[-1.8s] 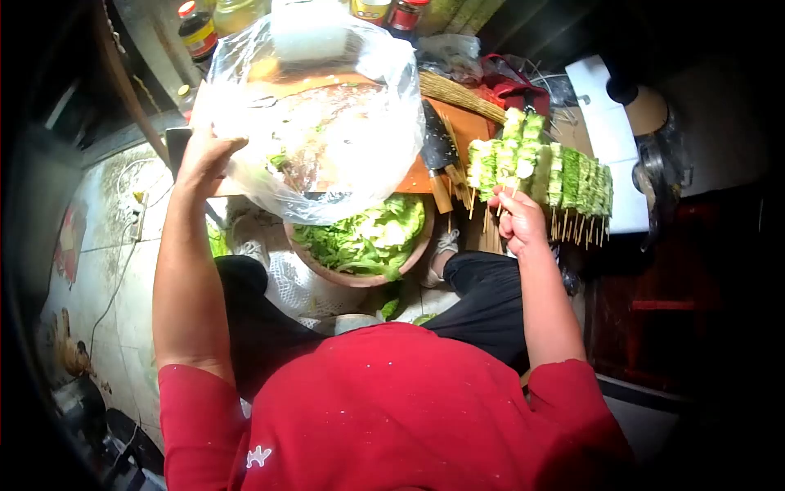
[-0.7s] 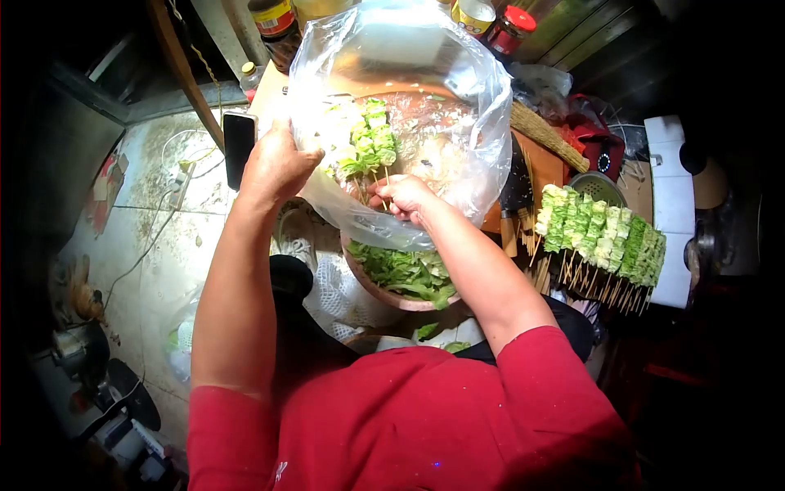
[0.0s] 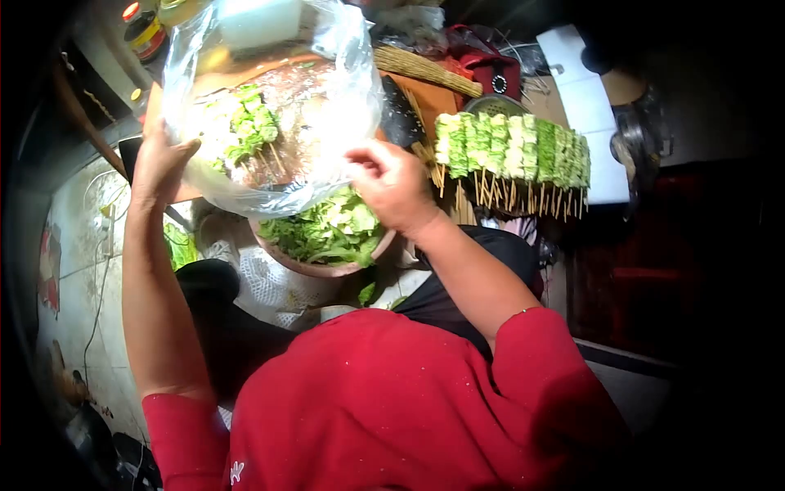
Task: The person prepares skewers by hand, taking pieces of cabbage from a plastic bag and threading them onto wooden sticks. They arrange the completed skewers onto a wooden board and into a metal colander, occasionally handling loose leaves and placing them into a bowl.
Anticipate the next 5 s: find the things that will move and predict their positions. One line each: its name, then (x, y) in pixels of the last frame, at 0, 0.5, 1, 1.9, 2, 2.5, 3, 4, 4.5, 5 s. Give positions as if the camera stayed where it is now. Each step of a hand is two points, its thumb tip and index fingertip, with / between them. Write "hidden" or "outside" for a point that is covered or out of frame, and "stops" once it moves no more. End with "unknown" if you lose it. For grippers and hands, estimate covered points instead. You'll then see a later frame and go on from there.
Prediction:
bunch of cabbage skewers: (451, 144) (451, 144) (455, 138) (458, 130) (463, 120) (296, 75) (288, 92) (290, 107) stops
left hand: (193, 142)/(180, 113) (197, 142)/(186, 114) (199, 143)/(189, 116) (200, 144)/(191, 120) (201, 141)/(191, 115) (200, 136)/(185, 124) (203, 137)/(185, 117) (203, 139)/(187, 120) (207, 134)/(196, 111) (208, 134)/(203, 106)
right hand: (355, 166)/(352, 153) (454, 196)/(468, 186) (451, 182)/(448, 186) (449, 172)/(446, 176) (447, 163)/(447, 166) (311, 156)/(308, 158) (285, 139)/(283, 140) (316, 142)/(321, 143) (321, 164)/(317, 152) (536, 200)/(538, 197)

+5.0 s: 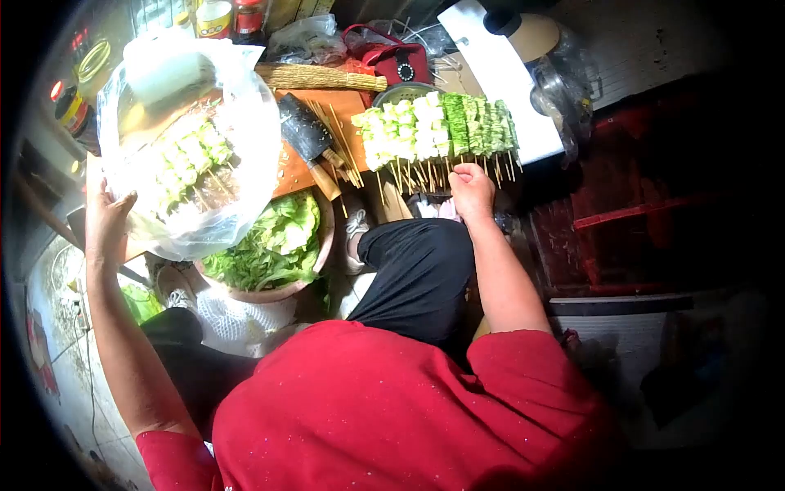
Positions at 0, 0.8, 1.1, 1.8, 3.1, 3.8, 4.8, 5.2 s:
clear plastic bag: (188, 147) (192, 147) (192, 147) (192, 147) (188, 147) (190, 133) (189, 139) (207, 135)
bunch of cabbage skewers: (464, 125) (464, 125) (464, 125) (464, 123) (176, 140) (227, 108) (231, 123) (232, 121)
left hand: (131, 192)/(123, 168) (129, 192)/(122, 172) (131, 193)/(125, 171) (133, 193)/(124, 171) (132, 190)/(112, 173) (133, 193)/(115, 173) (129, 217)/(127, 185) (133, 219)/(126, 185)
right hand: (454, 174)/(457, 171) (465, 173)/(481, 171) (458, 173)/(475, 169) (469, 167)/(466, 169) (199, 170)/(194, 177) (244, 140)/(239, 143) (256, 158)/(251, 159) (259, 167)/(265, 162)

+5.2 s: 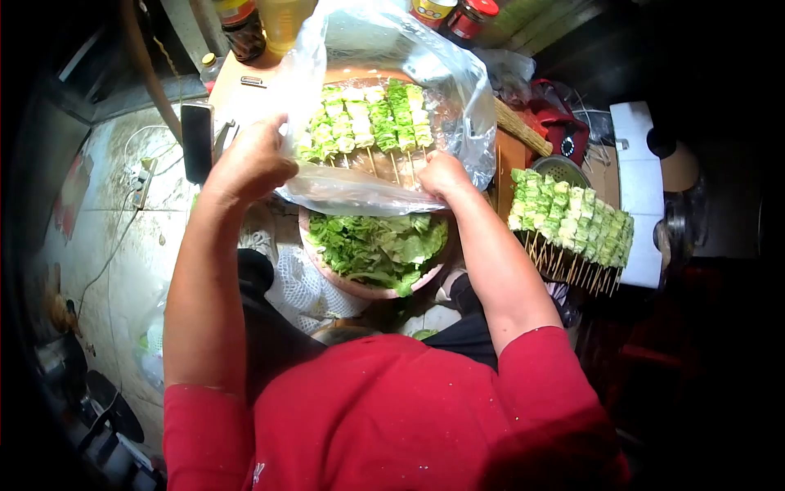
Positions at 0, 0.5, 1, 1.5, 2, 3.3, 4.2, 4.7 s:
clear plastic bag: (385, 115) (378, 125) (385, 121) (385, 121) (359, 115) (350, 119) (349, 125) (353, 116)
left hand: (281, 163)/(286, 120) (263, 192)/(256, 135) (267, 120)/(262, 46) (332, 153)/(357, 111) (421, 123)/(424, 117) (406, 142)/(406, 121) (394, 142)/(395, 121) (394, 140)/(397, 120)
right hand: (422, 176)/(425, 172) (413, 238)/(408, 216) (414, 264)/(411, 244) (421, 149)/(414, 129) (443, 121)/(433, 105) (434, 114)/(439, 113) (434, 114)/(436, 117) (402, 113)/(399, 104)

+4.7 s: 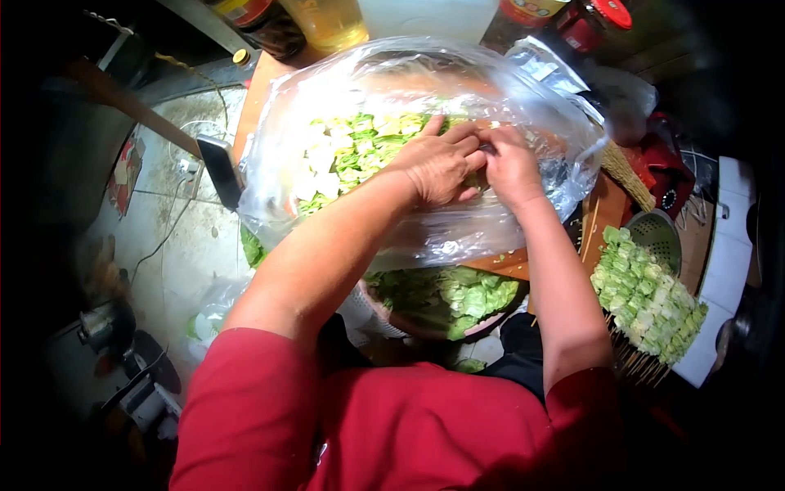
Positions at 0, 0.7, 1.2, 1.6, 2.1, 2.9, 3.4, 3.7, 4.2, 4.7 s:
clear plastic bag: (417, 152) (406, 155) (396, 161) (393, 181) (386, 179) (394, 173) (398, 162) (399, 158) stops
left hand: (470, 188)/(477, 160) (458, 188)/(457, 156) (365, 156)/(376, 144) (317, 170)/(316, 151) (310, 190)/(323, 148) (384, 193)/(394, 140) (424, 206)/(438, 162) (419, 201)/(438, 166) (420, 196)/(438, 161) (430, 344)/(438, 319)
right hand: (485, 147)/(481, 133) (483, 151)/(486, 145) (485, 151)/(487, 146) (479, 150)/(482, 130) (481, 152)/(482, 133) (485, 142)/(484, 131) (483, 145)/(487, 136) (457, 163)/(478, 140) (456, 164)/(476, 144) (471, 186)/(462, 157)

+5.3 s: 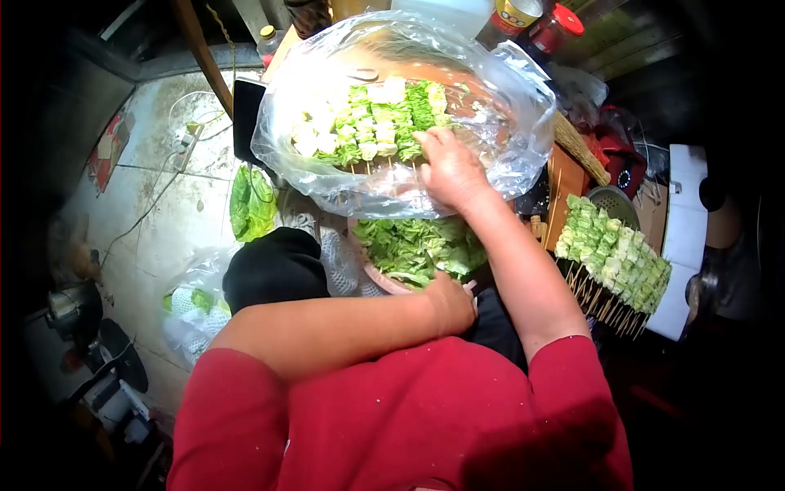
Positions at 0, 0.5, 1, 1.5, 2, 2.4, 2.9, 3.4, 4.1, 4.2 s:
bunch of cabbage skewers: (619, 257) (619, 257) (619, 257) (619, 257) (619, 257) (619, 257) (620, 258) (627, 244) (479, 115) (478, 115)
left hand: (461, 317)/(460, 313) (460, 324)/(459, 316) (467, 327)/(480, 314) (467, 307)/(472, 289) (440, 313)/(454, 295) (436, 306)/(449, 288) (439, 304)/(453, 286) (445, 304)/(451, 294) (453, 304)/(455, 294) (463, 255)/(459, 244)
right hand: (431, 164)/(422, 135) (381, 166)/(369, 150) (344, 215)/(330, 206) (436, 249)/(421, 216) (605, 308)/(612, 303) (593, 298)/(604, 302) (599, 297)/(596, 291) (607, 299)/(604, 287) (484, 147)/(476, 145) (485, 148)/(478, 145)

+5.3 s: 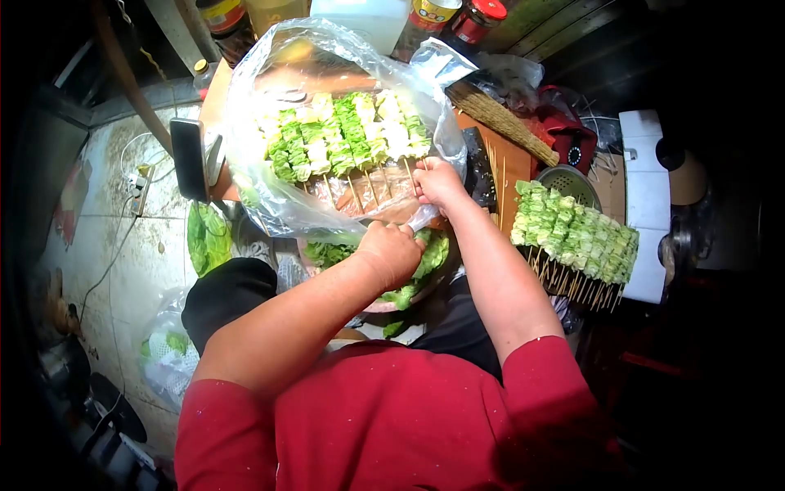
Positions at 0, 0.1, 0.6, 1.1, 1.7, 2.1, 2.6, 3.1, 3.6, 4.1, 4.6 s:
clear plastic bag: (346, 133) (347, 132) (348, 131) (351, 135) (351, 134) (350, 137) (353, 141) (361, 148) (368, 148) (364, 144) (361, 145)
left hand: (402, 260)/(408, 249) (401, 262)/(407, 250) (414, 264)/(413, 259) (426, 268)/(426, 266) (431, 282)/(427, 279) (432, 291)/(423, 285) (430, 290)/(425, 284) (433, 289)/(427, 285) (430, 295)/(431, 288) (402, 269)/(411, 249) (392, 260)/(398, 247)
right hand: (413, 175)/(413, 171) (419, 175)/(419, 166) (430, 171)/(427, 162) (430, 170)/(429, 171) (398, 158)/(392, 144) (394, 154)/(387, 146) (400, 112)/(417, 104) (425, 110)/(425, 96) (440, 150)/(439, 120) (522, 237)/(518, 230) (541, 265)/(542, 265)

